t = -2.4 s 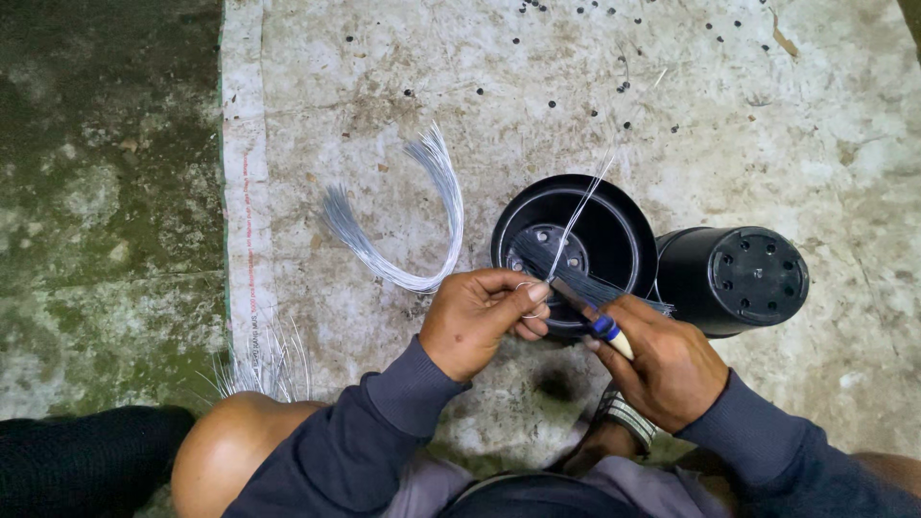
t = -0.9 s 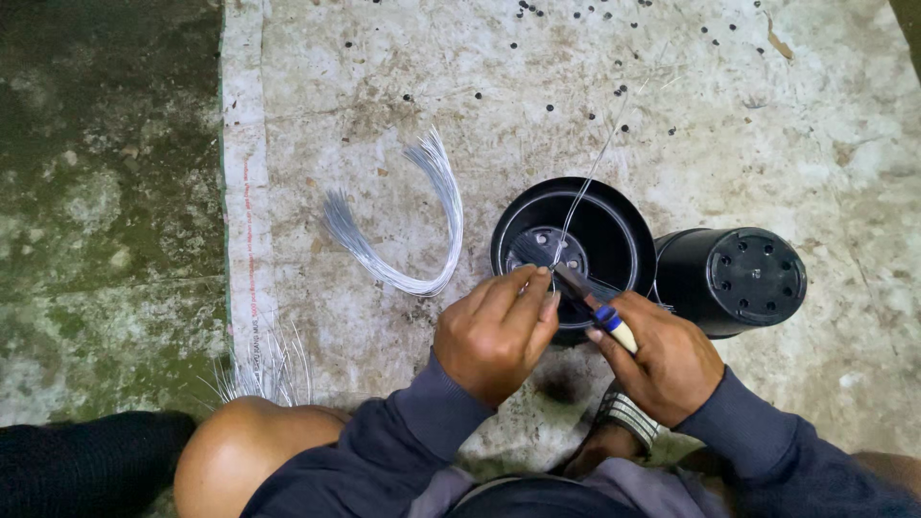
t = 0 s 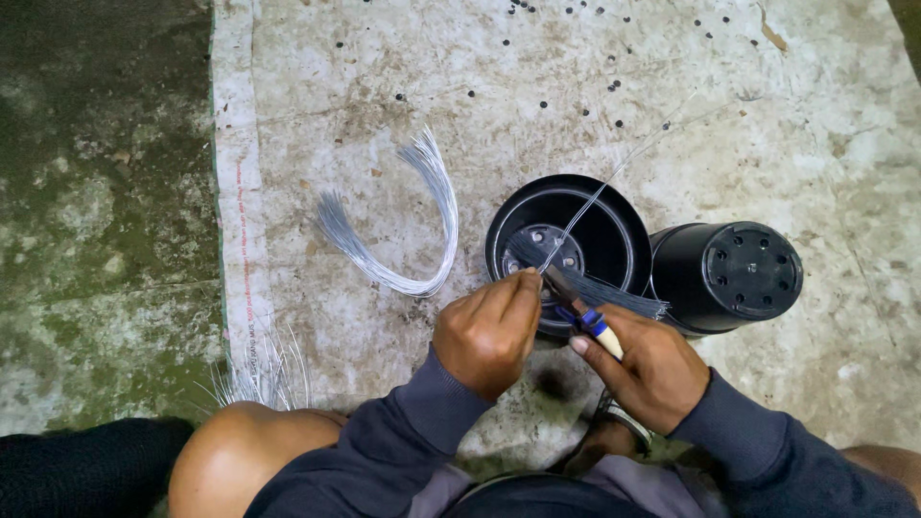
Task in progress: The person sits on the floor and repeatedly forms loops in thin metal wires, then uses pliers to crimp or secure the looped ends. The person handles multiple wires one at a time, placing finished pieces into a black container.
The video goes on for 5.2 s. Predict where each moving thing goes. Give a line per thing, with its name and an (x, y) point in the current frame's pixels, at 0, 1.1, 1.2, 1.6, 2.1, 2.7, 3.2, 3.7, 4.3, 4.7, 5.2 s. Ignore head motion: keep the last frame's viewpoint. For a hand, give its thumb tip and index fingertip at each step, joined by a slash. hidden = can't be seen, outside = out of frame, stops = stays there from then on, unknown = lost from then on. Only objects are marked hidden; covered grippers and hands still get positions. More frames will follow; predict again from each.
three-strand hooked wire hanger: (593, 199) (620, 199) (618, 201) (627, 199) (627, 197) (606, 188) (599, 189) (590, 197) (576, 200) (594, 206) (577, 207)
left hand: (533, 295)/(532, 271) (527, 284)/(535, 288) (526, 282)/(534, 287) (525, 281)/(533, 288) (520, 281)/(530, 289) (525, 278)/(526, 275) (514, 300)/(517, 277) (515, 288)/(517, 274) (519, 280)/(526, 276) (520, 282)/(529, 281) (521, 274)/(531, 282)

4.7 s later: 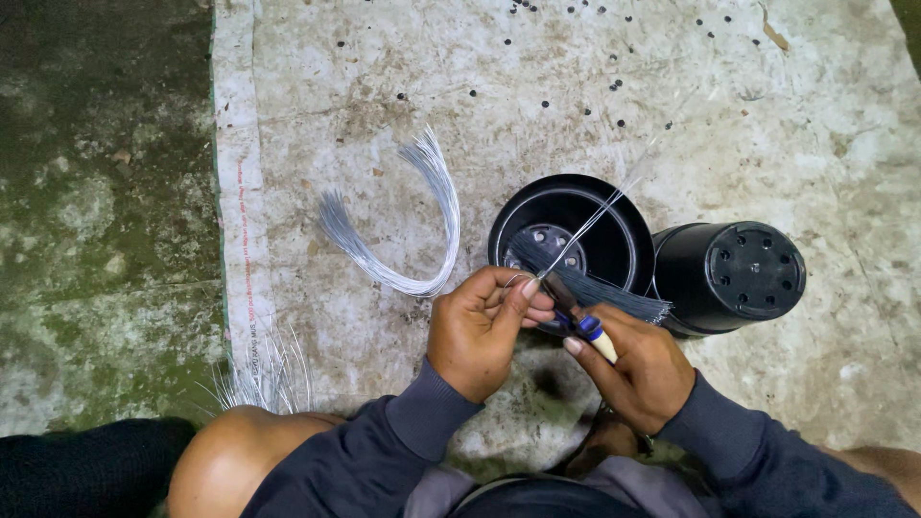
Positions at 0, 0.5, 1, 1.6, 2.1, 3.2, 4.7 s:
pliers with blue and cream handles: (583, 322) (582, 318) (696, 224) (773, 253) (788, 251) stops
three-strand hooked wire hanger: (602, 210) (584, 211) (609, 219) (625, 244) (634, 262) (728, 265) (251, 475)
left hand: (527, 287)/(536, 286) (527, 279)/(538, 287) (533, 289)/(543, 285) (539, 305)/(547, 302) (562, 350)/(563, 354) (569, 376)/(565, 365) (254, 471)/(248, 464)
right hand: (575, 349)/(572, 318) (579, 341)/(583, 323) (685, 239)/(709, 234) (680, 247)/(694, 222) (588, 299)/(571, 302) (917, 143)/(860, 145) unknown

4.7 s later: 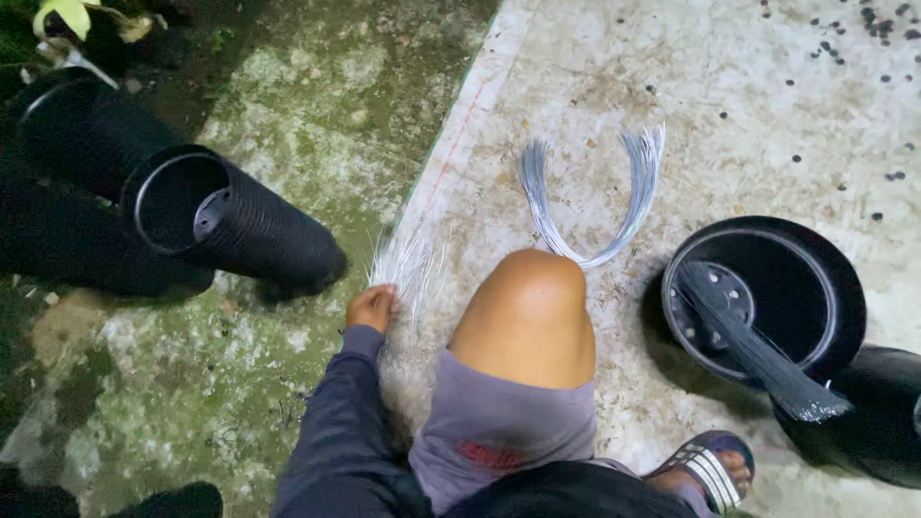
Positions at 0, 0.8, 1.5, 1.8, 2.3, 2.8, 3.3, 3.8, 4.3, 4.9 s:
long thin silver wire: hidden hidden hidden hidden (637, 228) (756, 183) (840, 246) (764, 279) (730, 288) (731, 286)
left hand: (405, 270)/(399, 267) (626, 194)/(629, 177) (653, 204)/(652, 207) (652, 213)/(648, 211) (656, 211)/(647, 212) (765, 162)/(760, 160) (812, 265)/(854, 242) (769, 157)/(751, 79) (672, 113)/(680, 101) (675, 129)/(686, 118)

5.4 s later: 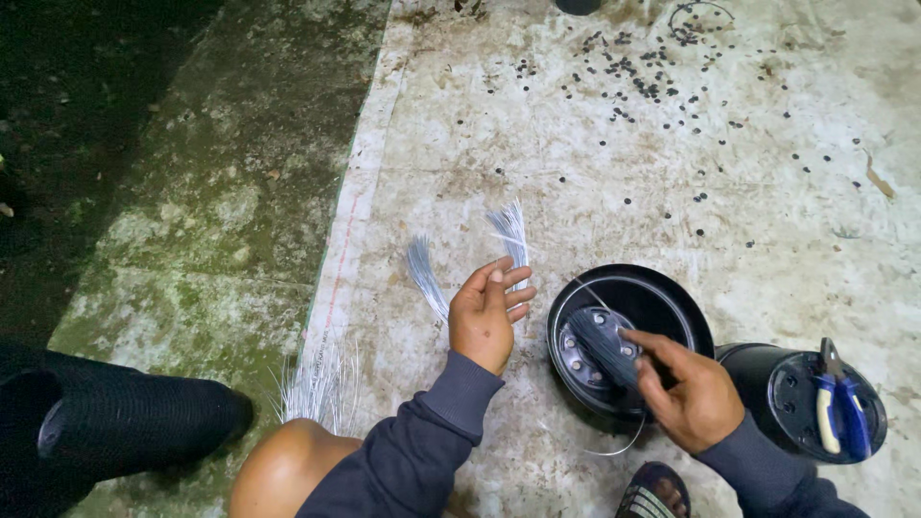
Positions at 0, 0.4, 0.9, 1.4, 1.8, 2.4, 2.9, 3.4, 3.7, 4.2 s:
long thin silver wire: (597, 299) (535, 431) (613, 341) (625, 350) (616, 355) (560, 388) (577, 371) (592, 369) (595, 370) (610, 353)
left hand: (495, 272)/(511, 259) (497, 271)/(510, 264) (599, 344)/(603, 336) (618, 358)/(620, 348) (602, 345)/(608, 338) (551, 311)/(567, 310) (493, 292)/(514, 294) (448, 299)/(464, 316) (443, 305)/(459, 322) (485, 279)/(495, 274)
right hand: (640, 366)/(631, 335) (598, 395)/(580, 369) (636, 347)/(645, 312) (638, 351)/(643, 341) (625, 366)/(628, 335) (572, 405)/(568, 396) (628, 408)/(627, 401) (698, 410)/(711, 402) (705, 412)/(716, 403) (698, 389)/(695, 388)

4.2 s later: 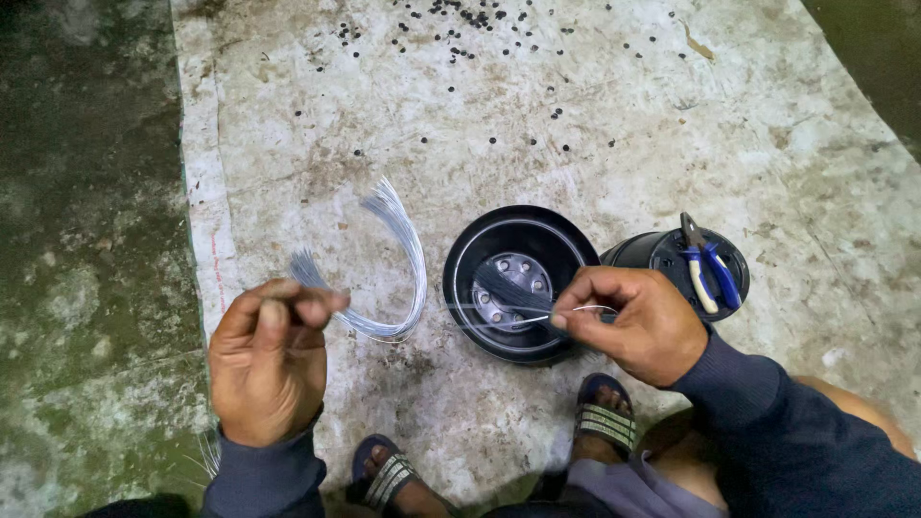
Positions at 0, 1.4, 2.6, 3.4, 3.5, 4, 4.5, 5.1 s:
long thin silver wire: (475, 317) (416, 299) (447, 286) (465, 294) (452, 289) (397, 284) (461, 289) (497, 340)
left hand: (277, 307)/(293, 294) (488, 335)/(493, 333) (487, 361)/(489, 372) (497, 362)/(500, 380) (492, 359)/(495, 374) (491, 360)/(488, 360) (499, 366)/(503, 384) (487, 354)/(488, 326)
right hand: (563, 319)/(563, 318) (521, 333)/(515, 341) (519, 384)/(504, 355) (525, 394)/(507, 365) (519, 384)/(504, 356) (522, 354)/(517, 364) (518, 375)/(517, 359) (515, 351)/(513, 339)

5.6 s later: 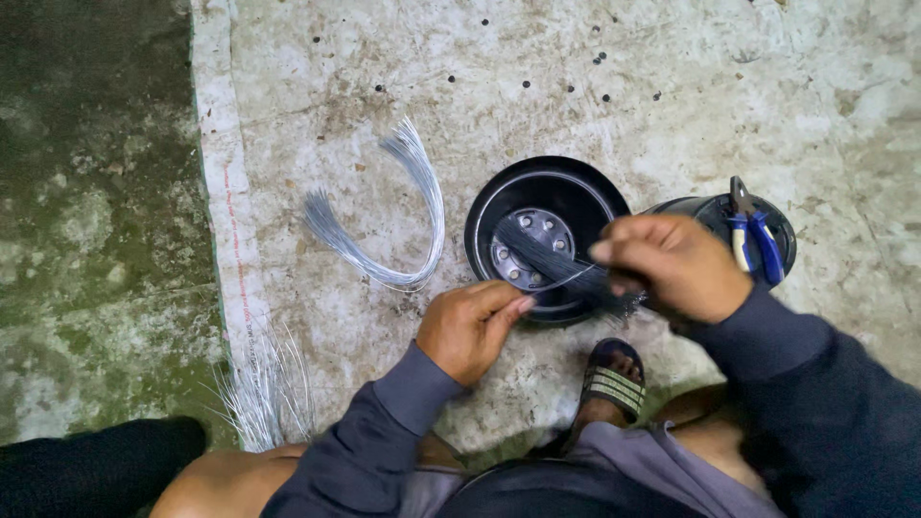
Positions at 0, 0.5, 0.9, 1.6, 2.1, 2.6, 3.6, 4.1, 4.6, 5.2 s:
long thin silver wire: (564, 281) (636, 246) (549, 286) (537, 282) (543, 275) (515, 266) (548, 288) (548, 277) (598, 225) (599, 218)
thin wire with hooked end: hidden hidden hidden hidden hidden (536, 250) (537, 239) (558, 254) (590, 215) (594, 214)
left hand: (524, 306)/(519, 306) (530, 321)/(525, 305) (547, 298)/(540, 257) (519, 278)/(526, 270) (495, 268)/(506, 268) (464, 257)/(477, 255) (524, 279)/(539, 276) (527, 283)/(541, 271) (539, 294)/(567, 286) (534, 293)/(565, 287)
right hand: (605, 250)/(620, 271) (751, 147)/(758, 178) (558, 274)/(565, 290) (561, 257)/(550, 258) (590, 312)/(599, 316) (607, 291)/(618, 283) (604, 236)/(594, 229) (564, 260)/(556, 245) (675, 148)/(670, 152) (704, 129)/(707, 127)

